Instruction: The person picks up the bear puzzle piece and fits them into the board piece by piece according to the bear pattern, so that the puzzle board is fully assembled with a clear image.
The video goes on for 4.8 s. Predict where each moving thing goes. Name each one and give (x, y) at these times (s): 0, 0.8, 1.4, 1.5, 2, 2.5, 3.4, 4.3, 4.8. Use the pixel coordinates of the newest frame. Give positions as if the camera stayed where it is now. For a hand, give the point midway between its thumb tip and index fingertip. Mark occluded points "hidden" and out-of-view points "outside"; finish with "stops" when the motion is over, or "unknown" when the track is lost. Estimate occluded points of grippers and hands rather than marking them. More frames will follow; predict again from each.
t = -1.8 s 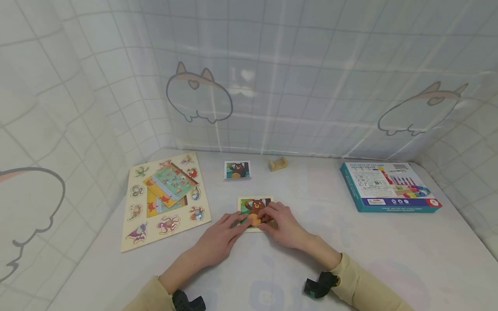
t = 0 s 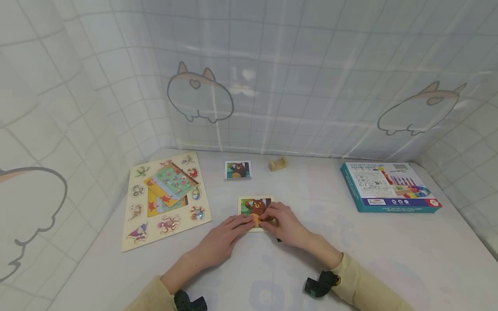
green and brown corner puzzle piece: hidden (282, 235) (282, 235) (282, 235) (282, 235) (282, 235) (282, 234) (280, 226) (270, 220)
right hand: (253, 226) (282, 229) (292, 233) (293, 236) (295, 236) (282, 237) (279, 239) (280, 231) (265, 221)

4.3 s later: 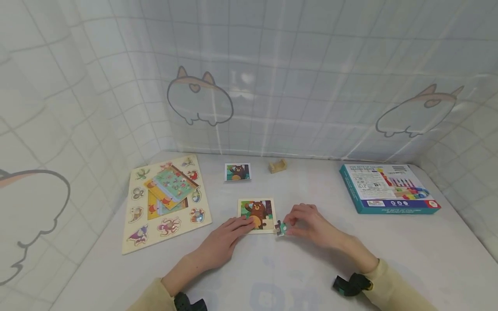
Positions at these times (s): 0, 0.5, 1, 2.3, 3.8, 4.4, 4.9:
green and brown corner puzzle piece: (280, 228) (270, 222) (274, 214) (270, 222) stops
right hand: (280, 232) (265, 223) (271, 217) (266, 224) stops

